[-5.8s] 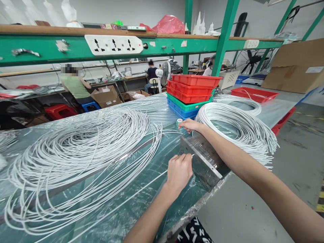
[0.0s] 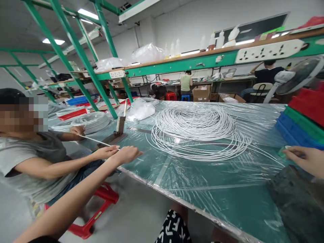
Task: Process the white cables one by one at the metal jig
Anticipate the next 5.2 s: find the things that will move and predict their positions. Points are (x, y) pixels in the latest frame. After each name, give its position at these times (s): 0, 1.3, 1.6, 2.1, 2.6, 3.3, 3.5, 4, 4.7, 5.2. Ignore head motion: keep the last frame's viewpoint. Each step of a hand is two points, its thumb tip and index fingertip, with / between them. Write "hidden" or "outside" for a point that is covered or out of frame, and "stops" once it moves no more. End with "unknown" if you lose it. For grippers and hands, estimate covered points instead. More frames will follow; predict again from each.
white cable: (99, 142) (206, 157) (214, 162) (215, 161) (213, 161) stops
left hand: (142, 153)/(136, 158) (294, 187)/(285, 193) (293, 188)/(285, 194) (297, 186)/(291, 194) (295, 185)/(292, 193) (293, 184)/(291, 192) stops

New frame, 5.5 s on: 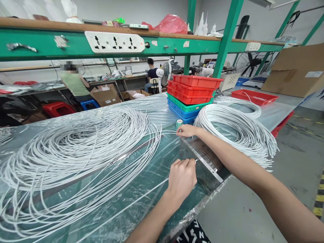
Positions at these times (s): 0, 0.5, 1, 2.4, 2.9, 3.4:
white cable: (136, 201) (135, 202) (135, 203) (159, 181) outside (22, 235)
left hand: (191, 163)/(193, 168) (191, 163)/(194, 168) (191, 163)/(193, 169) (160, 187)/(156, 199) unknown
right hand: (177, 135)/(177, 136) (176, 135)/(177, 136) (177, 134)/(178, 136) (158, 181)/(172, 186) (170, 178)/(195, 186) (186, 120)/(192, 129)

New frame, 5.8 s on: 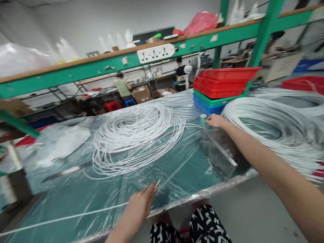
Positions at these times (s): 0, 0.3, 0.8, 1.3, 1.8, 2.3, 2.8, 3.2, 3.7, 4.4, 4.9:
white cable: (81, 215) (135, 175) (157, 159) (161, 165) (160, 165) (159, 165) (159, 166) (158, 166) (158, 165) (158, 167) (157, 163)
left hand: (155, 191)/(158, 187) (197, 157)/(198, 157) (206, 147)/(204, 155) (209, 149)/(208, 156) stops

